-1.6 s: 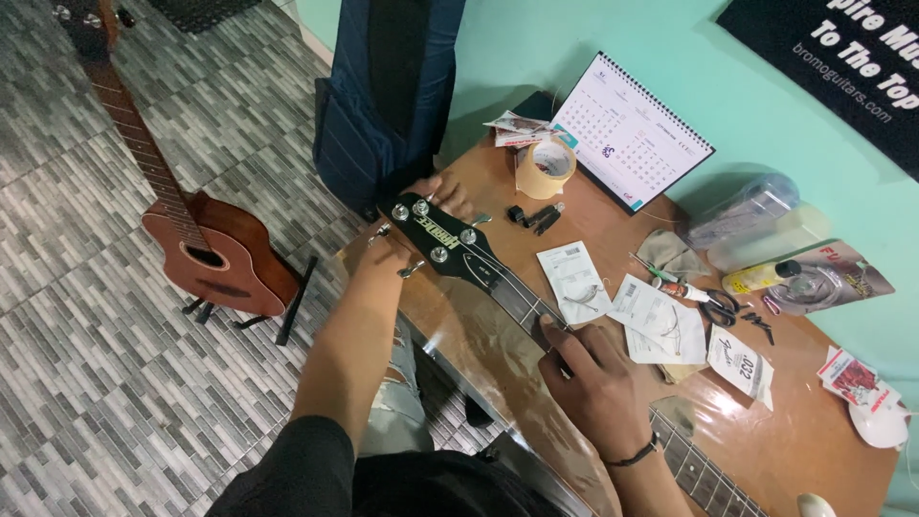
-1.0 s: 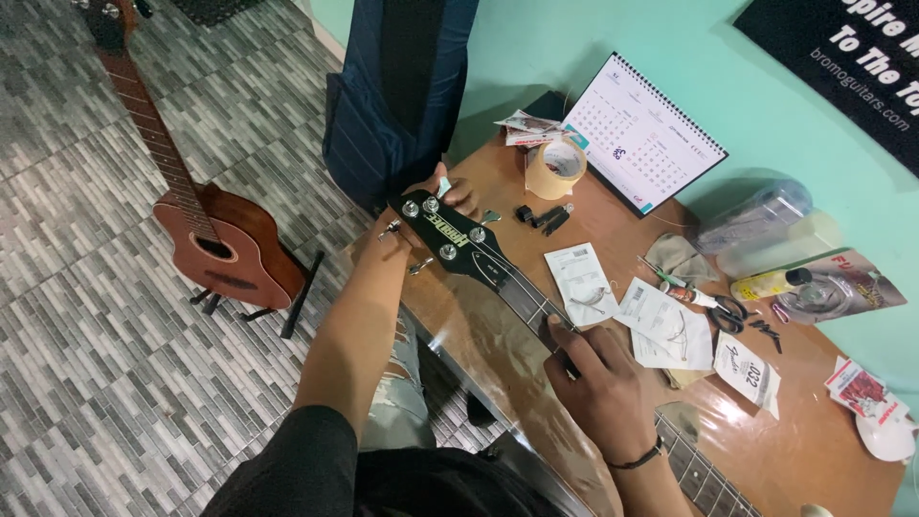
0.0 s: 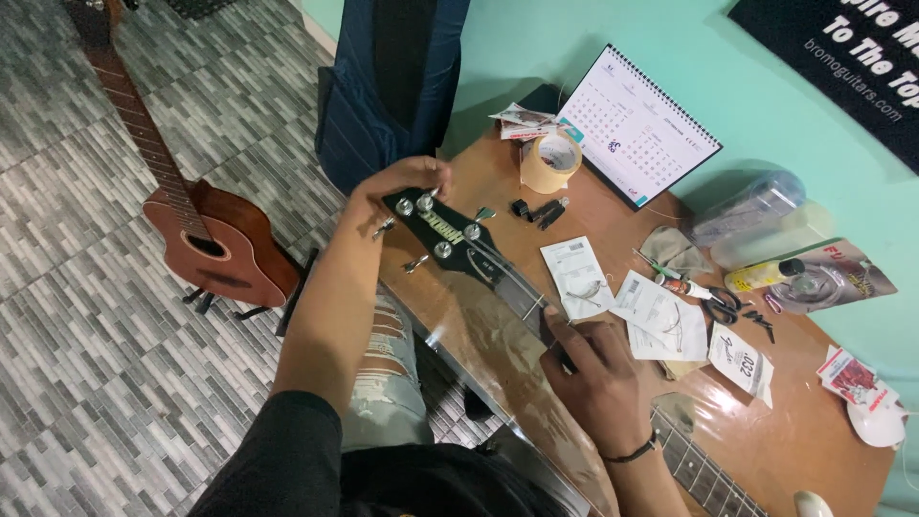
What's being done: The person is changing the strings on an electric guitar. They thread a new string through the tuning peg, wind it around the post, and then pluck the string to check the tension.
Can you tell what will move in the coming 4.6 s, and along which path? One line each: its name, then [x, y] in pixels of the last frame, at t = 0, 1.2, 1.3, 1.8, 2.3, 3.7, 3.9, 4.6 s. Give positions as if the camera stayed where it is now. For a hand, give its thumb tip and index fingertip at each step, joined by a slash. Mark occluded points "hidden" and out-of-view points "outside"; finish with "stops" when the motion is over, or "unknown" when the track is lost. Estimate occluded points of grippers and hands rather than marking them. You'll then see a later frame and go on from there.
left hand: [432, 199]/[444, 185] [443, 170]/[477, 187] [456, 171]/[487, 189] [443, 166]/[461, 192] [446, 198]/[449, 171] [427, 183]/[444, 186] [427, 180]/[442, 181] [412, 169]/[439, 181]
right hand: [558, 337]/[549, 318] [560, 343]/[554, 320] [563, 342]/[556, 318] [574, 342]/[569, 318] [572, 339]/[566, 319] [565, 338]/[562, 314] stops

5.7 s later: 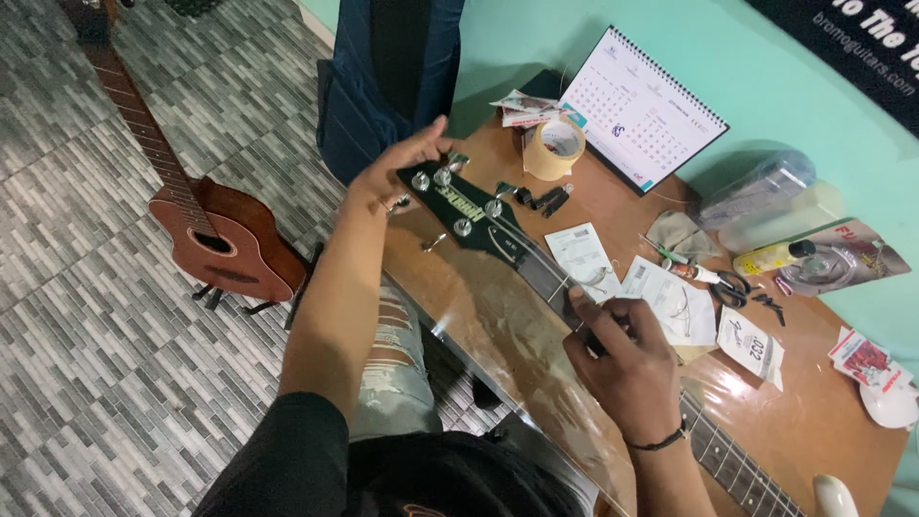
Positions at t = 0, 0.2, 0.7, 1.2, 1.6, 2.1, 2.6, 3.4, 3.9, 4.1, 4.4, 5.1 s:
electric bass guitar with black headstock: [553, 287] [556, 288] [554, 292] [550, 293] [552, 294] [549, 303] [545, 302] [544, 303] [547, 303] [540, 307] [535, 306] [543, 303]
left hand: [448, 139]/[467, 155] [467, 141]/[490, 160] [460, 149]/[460, 178] [466, 143]/[475, 179] [462, 156]/[449, 178] [435, 164]/[459, 165] [467, 176]/[447, 186] [459, 176]/[444, 184] [432, 160]/[449, 184] [453, 176]/[438, 188] [437, 167]/[441, 185] [465, 184]/[439, 178]
right hand: [583, 324]/[574, 302] [586, 323]/[578, 299] [586, 328]/[574, 299] [580, 327]/[569, 301] [581, 331]/[573, 301] [577, 344]/[570, 310] [572, 340]/[566, 310] [568, 338]/[562, 312] [574, 339]/[566, 314] [568, 341]/[558, 316] [561, 342]/[555, 316] [574, 336]/[561, 311]

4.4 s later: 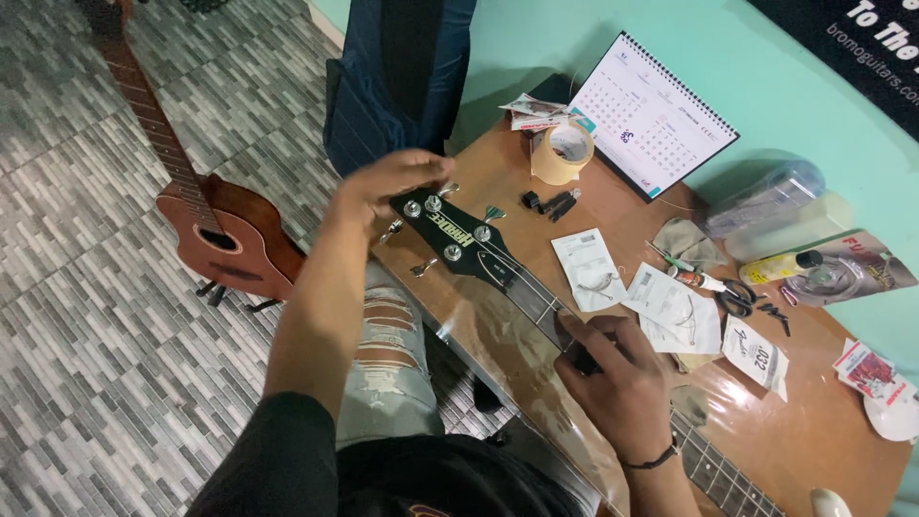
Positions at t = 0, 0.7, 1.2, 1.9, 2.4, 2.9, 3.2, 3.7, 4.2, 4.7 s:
left hand: [449, 170]/[452, 187] [477, 188]/[451, 181] [456, 165]/[468, 184] [466, 180]/[451, 185] [464, 179]/[459, 188] [462, 198]/[437, 193] stops
right hand: [570, 349]/[565, 323] [583, 343]/[572, 317] [585, 343]/[576, 318] [577, 344]/[583, 330] [572, 345]/[580, 326] [566, 346]/[577, 324] [565, 344]/[575, 316] [564, 338]/[572, 327] stops

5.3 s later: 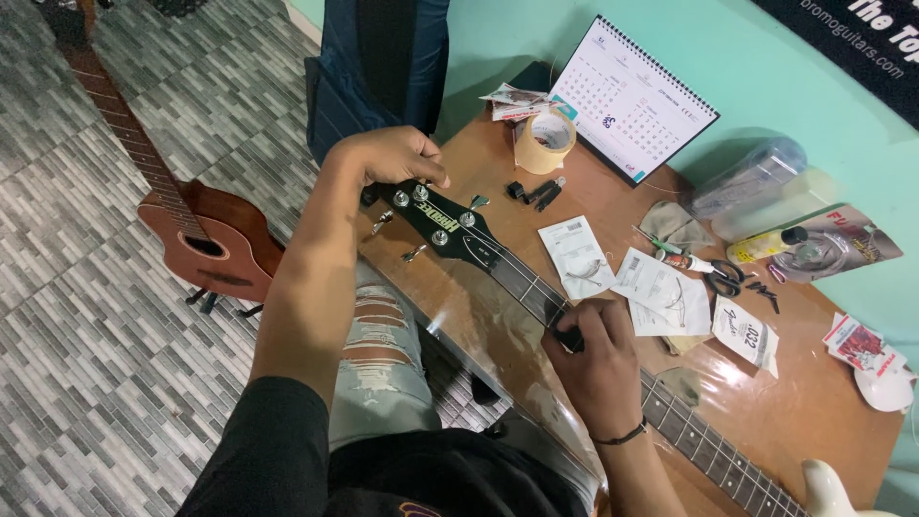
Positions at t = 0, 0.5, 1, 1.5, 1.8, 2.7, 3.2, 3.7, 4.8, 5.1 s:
electric bass guitar with black headstock: [540, 299] [535, 299] [537, 298] [535, 300] [531, 301] [545, 319] [556, 312] stops
left hand: [449, 183]/[429, 182] [447, 185]/[418, 179] [447, 185]/[419, 174] [421, 154]/[417, 175] [397, 196]/[404, 205] [486, 240]/[485, 262] [509, 242]/[498, 263] [515, 242]/[501, 260] [533, 248]/[517, 258] [522, 252]/[505, 265]
right hand: [560, 327]/[566, 325] [555, 324]/[558, 321] [554, 325]/[558, 309] [559, 332]/[568, 328] [546, 329]/[564, 324] [498, 206]/[491, 192] [461, 175]/[475, 194] [464, 198]/[458, 180] [472, 204]/[464, 186] [469, 193]/[468, 186]

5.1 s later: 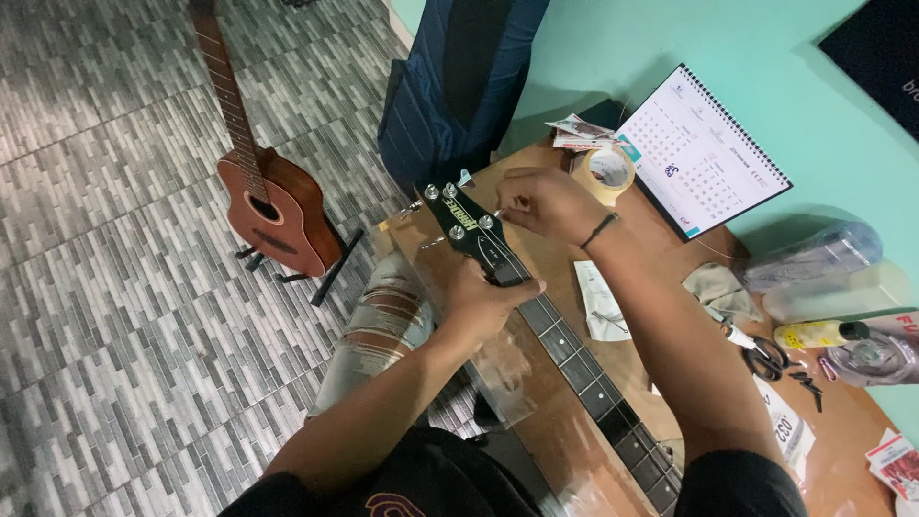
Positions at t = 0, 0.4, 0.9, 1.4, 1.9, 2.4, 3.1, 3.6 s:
electric bass guitar with black headstock: [563, 345] [562, 346] [561, 346] [566, 359] [574, 373] [572, 373] [569, 369] [556, 356]
left hand: [538, 280]/[520, 289] [539, 285]/[520, 289] [537, 287]/[515, 294] [534, 279]/[501, 288] [537, 261]/[521, 278] [510, 257]/[501, 275] [531, 284]/[507, 295] [515, 273]/[506, 287]
right hand: [503, 214]/[503, 207] [499, 211]/[505, 224] [502, 219]/[497, 209] [556, 275]/[545, 274] [562, 318]/[557, 327] [563, 321]/[556, 328] [541, 229]/[535, 258] [491, 222]/[496, 233]

